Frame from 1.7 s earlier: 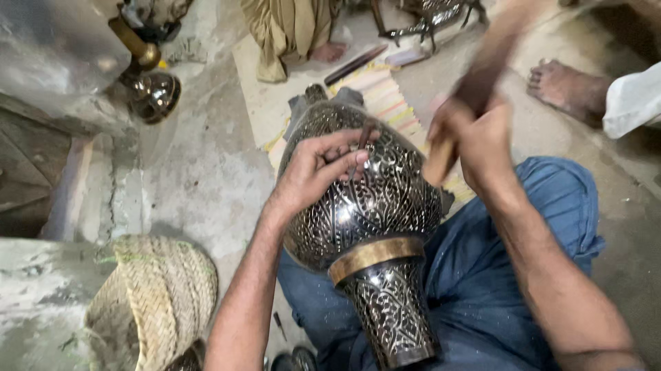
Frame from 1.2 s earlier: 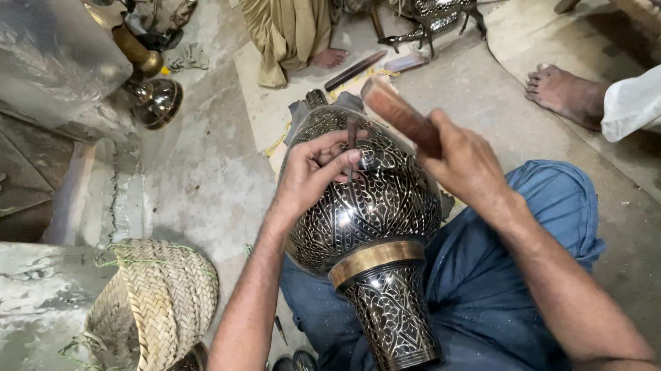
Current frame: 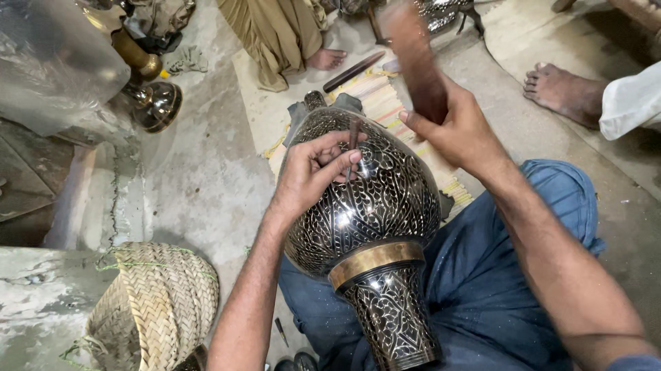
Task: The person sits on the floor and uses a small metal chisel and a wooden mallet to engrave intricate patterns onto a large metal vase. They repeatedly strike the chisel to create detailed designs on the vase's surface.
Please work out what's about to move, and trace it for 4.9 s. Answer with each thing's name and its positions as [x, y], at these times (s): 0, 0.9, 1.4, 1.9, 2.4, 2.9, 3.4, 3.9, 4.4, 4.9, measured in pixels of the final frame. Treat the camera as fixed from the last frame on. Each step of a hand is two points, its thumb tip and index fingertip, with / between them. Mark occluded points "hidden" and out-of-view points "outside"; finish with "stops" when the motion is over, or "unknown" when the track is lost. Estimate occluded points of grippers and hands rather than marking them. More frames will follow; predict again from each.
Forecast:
wooden mallet stick: [423, 80] [403, 117] [399, 122] [467, 68] [397, 122] [430, 93] [405, 124] [392, 76] [386, 84] [381, 108]
small metal chisel: [352, 147] [353, 149] [353, 151] [351, 145] [351, 150] [347, 153] [339, 149] stops
left hand: [359, 157]/[363, 137] [356, 152]/[361, 131] [358, 155]/[362, 134] [356, 156]/[362, 134] [357, 155]/[363, 134] [351, 157]/[357, 137] [344, 162]/[343, 142] stops
right hand: [404, 120]/[409, 87] [414, 132]/[417, 116] [413, 144]/[409, 109] [432, 78]/[447, 67] [412, 146]/[413, 115] [409, 124]/[420, 100] [411, 136]/[404, 112] [391, 103]/[404, 84] [393, 109]/[394, 81] [393, 127]/[392, 105]

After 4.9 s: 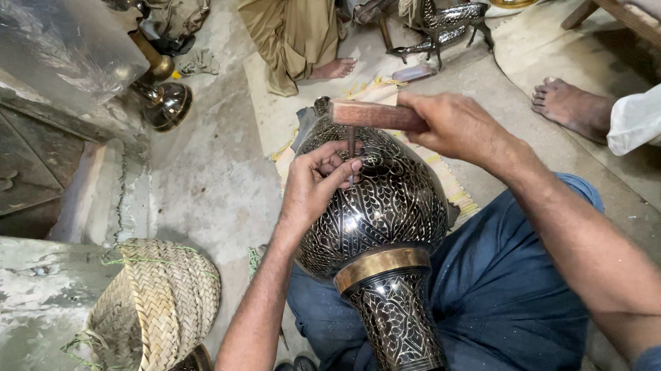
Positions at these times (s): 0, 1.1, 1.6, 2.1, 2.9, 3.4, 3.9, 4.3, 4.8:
wooden mallet stick: [397, 117] [410, 96] [411, 96] [421, 83] [407, 123] [417, 91] [400, 126] stops
right hand: [408, 136]/[408, 114] [405, 129]/[402, 94] [413, 128]/[410, 93] [407, 121]/[410, 86] [412, 137]/[416, 117] [410, 133]/[412, 97] [415, 139]/[412, 113] [408, 141]/[412, 125] [414, 146]/[423, 128]

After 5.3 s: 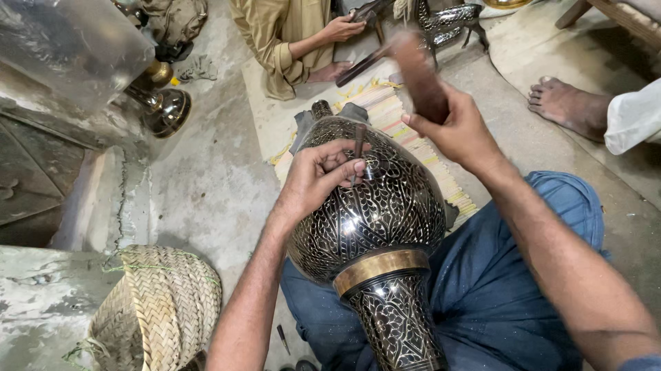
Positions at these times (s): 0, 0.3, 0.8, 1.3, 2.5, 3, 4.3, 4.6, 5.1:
wooden mallet stick: [426, 91] [433, 90] [420, 96] [402, 128] [424, 117] [429, 107] [421, 107] [406, 129] [437, 83]
right hand: [407, 121]/[413, 102] [411, 123]/[419, 109] [405, 135]/[410, 103] [413, 145]/[418, 122] [417, 139]/[434, 126] [409, 139]/[419, 107] [407, 139]/[416, 102] [421, 150]/[427, 131] [407, 111]/[414, 106]

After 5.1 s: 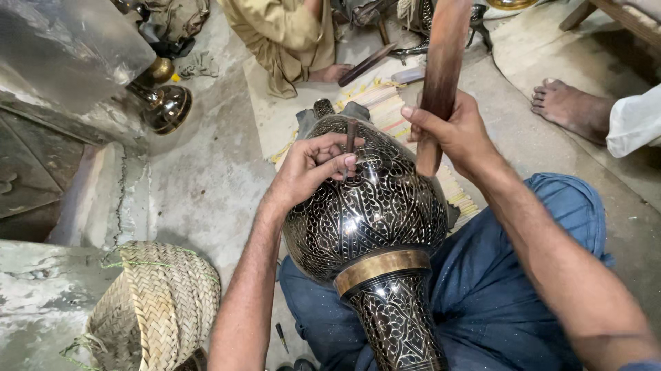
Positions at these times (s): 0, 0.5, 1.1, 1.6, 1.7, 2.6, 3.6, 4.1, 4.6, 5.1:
wooden mallet stick: [441, 82] [425, 85] [423, 86] [423, 94] [406, 122] [403, 119] [474, 74] [415, 91] [419, 135] [383, 61]
small metal chisel: [349, 148] [350, 153] [351, 151] [352, 151] [351, 149] [352, 148] [349, 148] [351, 146] [344, 139] [331, 146]
left hand: [352, 161]/[360, 142] [353, 163]/[362, 144] [355, 163]/[364, 143] [356, 161]/[365, 141] [355, 160]/[366, 139] [354, 158]/[365, 138] [353, 159]/[360, 140] [354, 158]/[362, 137] [360, 149]/[349, 138] [347, 147]/[333, 142]
right hand: [411, 110]/[418, 105] [414, 108]/[431, 92] [433, 108]/[440, 90] [414, 135]/[414, 92] [422, 138]/[424, 112] [416, 135]/[420, 117] [443, 74]/[454, 67] [412, 124]/[417, 91] [433, 141]/[429, 126] [396, 78]/[384, 47]

